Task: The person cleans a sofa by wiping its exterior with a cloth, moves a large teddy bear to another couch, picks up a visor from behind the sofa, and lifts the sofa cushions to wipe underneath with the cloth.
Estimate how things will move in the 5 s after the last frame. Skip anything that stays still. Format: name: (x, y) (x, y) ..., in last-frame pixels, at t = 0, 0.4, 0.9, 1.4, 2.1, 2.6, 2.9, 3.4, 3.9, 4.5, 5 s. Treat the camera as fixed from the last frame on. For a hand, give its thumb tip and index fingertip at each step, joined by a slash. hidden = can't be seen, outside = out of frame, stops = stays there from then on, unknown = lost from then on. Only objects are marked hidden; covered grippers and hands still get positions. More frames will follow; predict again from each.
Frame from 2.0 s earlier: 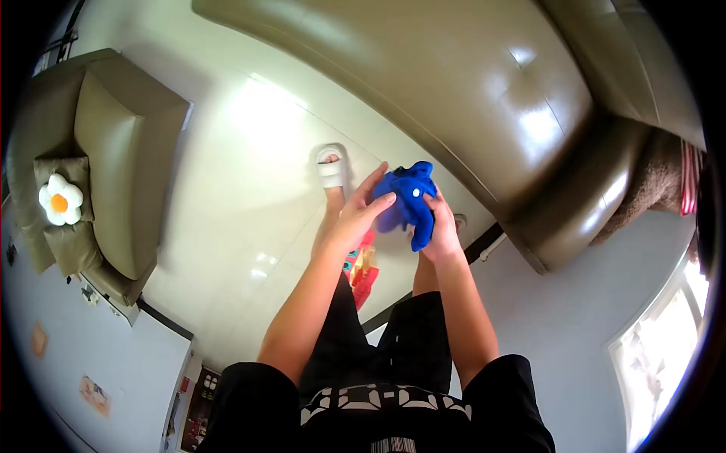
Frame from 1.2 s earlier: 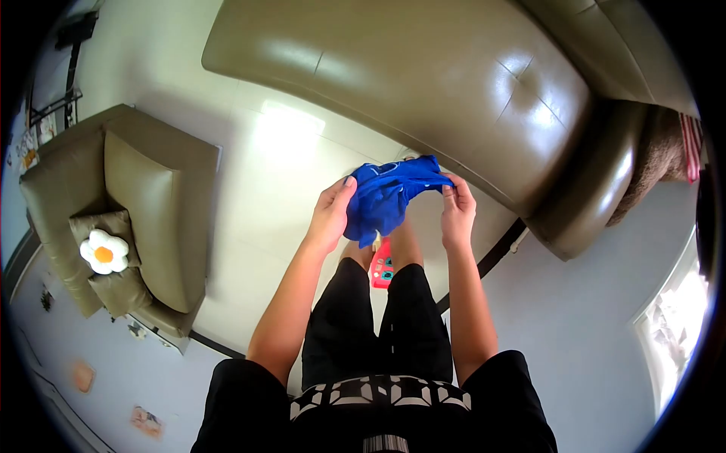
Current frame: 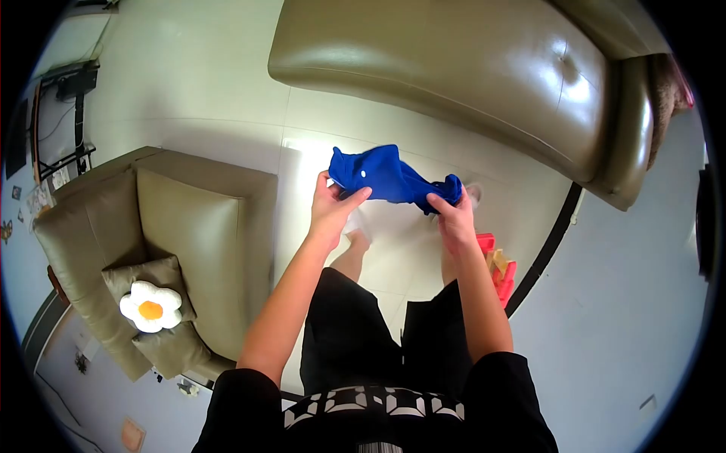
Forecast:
blue cloth: (391, 180) (401, 164) (397, 137) (366, 101) (319, 94) (340, 92) (322, 90) (281, 89) (281, 93) (313, 95) (359, 102)
left hand: (364, 191)/(342, 164) (363, 183)/(360, 174) (366, 135)/(363, 125) (322, 84)/(306, 90) (291, 88)/(270, 82) (338, 93)/(314, 85) (326, 93)/(301, 86) (290, 89)/(264, 90) (288, 88)/(271, 94) (313, 98)/(300, 98) (355, 101)/(336, 94)
right hand: (433, 194)/(443, 182) (431, 183)/(440, 154) (434, 146)/(438, 144) (397, 121)/(404, 107) (410, 148)/(396, 136) (412, 123)/(392, 111) (412, 122)/(392, 110) (410, 120)/(391, 107) (410, 116)/(389, 106) (406, 112)/(388, 105) (404, 113)/(387, 104)

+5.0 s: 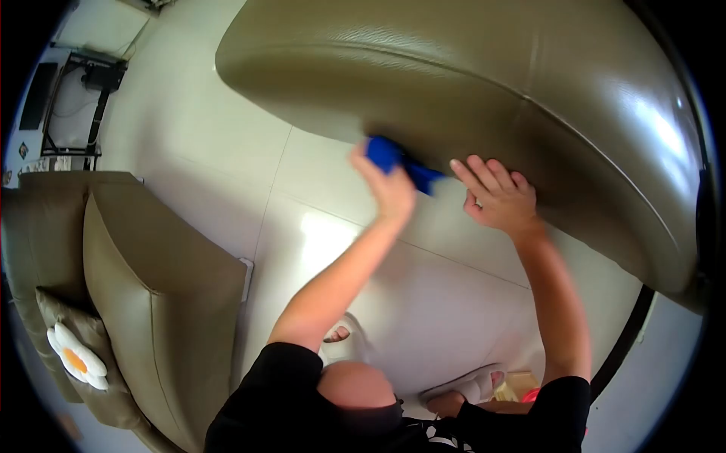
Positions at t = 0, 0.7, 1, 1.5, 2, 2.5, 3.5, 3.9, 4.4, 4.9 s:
blue cloth: (396, 160) (537, 178) (576, 173) (550, 259) (532, 170) (526, 195) (514, 78) (295, 111) (447, 169) (382, 131)
left hand: (389, 157)/(358, 139) (528, 196)/(565, 206) (570, 197)/(596, 202) (542, 300)/(568, 245) (481, 17)/outside outside (198, 37)/(219, 26) (223, 28)/(245, 27) (225, 32)/(239, 20) (227, 34)/(238, 24)
right hand: (479, 186)/(454, 161) (528, 248)/(521, 260) (539, 270)/(531, 268) (547, 264)/(546, 227) (522, 177)/(518, 172) (520, 208)/(511, 209) (518, 81)/(500, 28) (282, 139)/(274, 130) (445, 194)/(432, 186) (372, 163)/(374, 161)

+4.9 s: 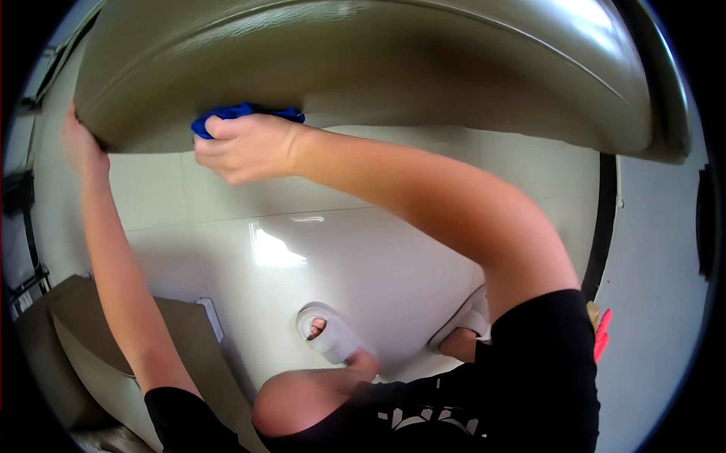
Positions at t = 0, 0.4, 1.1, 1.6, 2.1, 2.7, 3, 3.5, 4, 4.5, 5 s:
blue cloth: (240, 114) (474, 117) (524, 81) (539, 71) (615, 127) (421, 92) (591, 146) (453, 84) (540, 127) (485, 124) (393, 119)
left hand: (74, 105)/(82, 88) (70, 106)/(79, 93) outside outside outside outside outside outside outside outside outside
right hand: (246, 151)/(246, 148) (465, 139)/(461, 135) (525, 117)/(531, 117) (519, 121)/(525, 111) (608, 134)/(620, 132) (426, 138)/(426, 134) (581, 156)/(582, 153) (458, 133)/(458, 131) (529, 146)/(527, 145) (487, 145)/(481, 141) (383, 156)/(377, 150)

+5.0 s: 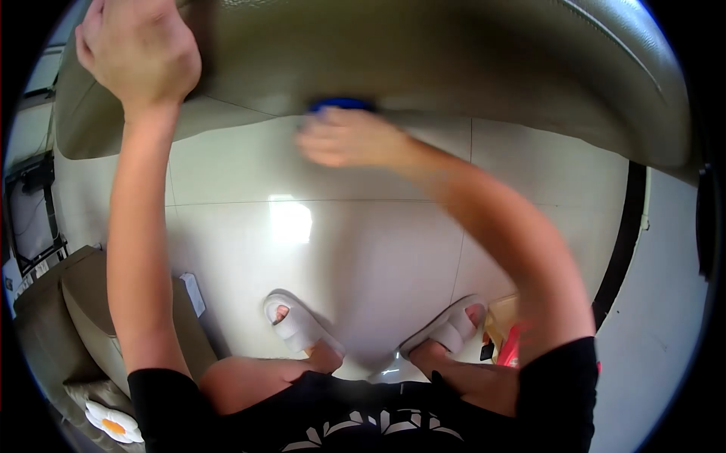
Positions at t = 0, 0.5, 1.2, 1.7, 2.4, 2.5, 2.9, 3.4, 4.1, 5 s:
blue cloth: (338, 106) (498, 122) (569, 129) (621, 134) (630, 143) (635, 144) (673, 163) (659, 166) (565, 139) (526, 133)
right hand: (326, 149)/(317, 143) (492, 143)/(486, 135) (557, 147)/(563, 147) (599, 125)/(632, 134) (613, 144)/(636, 145) (620, 146)/(644, 148) (662, 153)/(675, 158) (649, 155)/(663, 164) (558, 137)/(574, 139) (514, 141)/(535, 137)

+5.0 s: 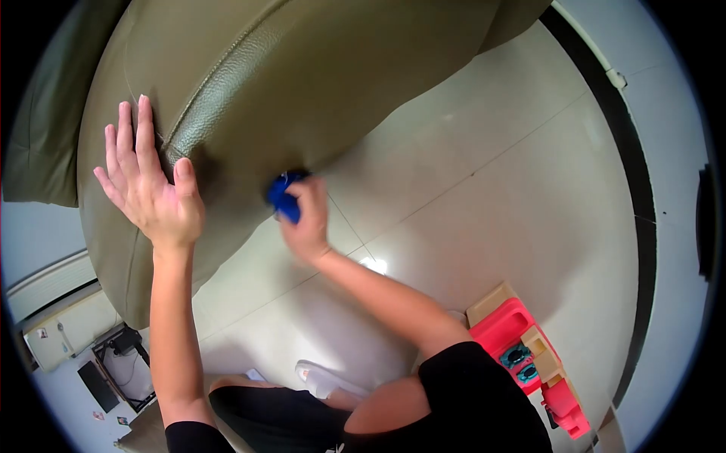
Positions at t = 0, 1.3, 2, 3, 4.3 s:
blue cloth: (286, 193) (483, 61) (331, 162) (127, 179) (114, 271)
left hand: (190, 152)/(145, 97) (185, 154)/(143, 101) (179, 152)/(135, 106) (128, 316)/(103, 284) (154, 329)/(156, 319)
right hand: (285, 206)/(290, 191) (489, 57)/(500, 56) (341, 145)/(358, 132) (139, 185)/(110, 194) (134, 279)/(128, 287)

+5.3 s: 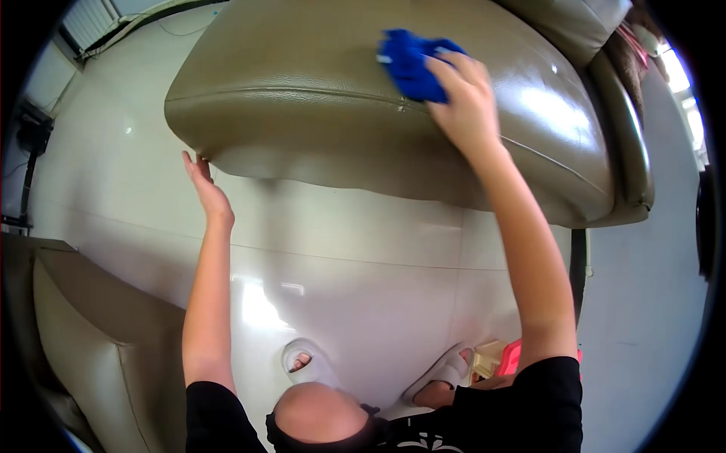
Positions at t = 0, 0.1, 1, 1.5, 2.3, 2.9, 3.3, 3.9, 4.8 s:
blue cloth: (415, 63) (492, 87) (478, 155) (536, 62) (548, 81) (283, 150) (470, 177) (214, 164) (169, 110)
left hand: (189, 164)/(183, 156) (193, 163)/(187, 153) (229, 174)/(211, 157) (230, 155)/(209, 147) (220, 162)/(208, 150) (192, 176)/(197, 161) (213, 171)/(213, 158) (170, 192)/(180, 174) (154, 139)/(162, 122)
right hand: (435, 94)/(429, 60) (500, 119)/(507, 89) (498, 177)/(494, 149) (525, 78)/(527, 64) (545, 95)/(547, 81) (314, 174)/(303, 169) (485, 196)/(480, 189) (245, 182)/(238, 175) (185, 142)/(178, 135)

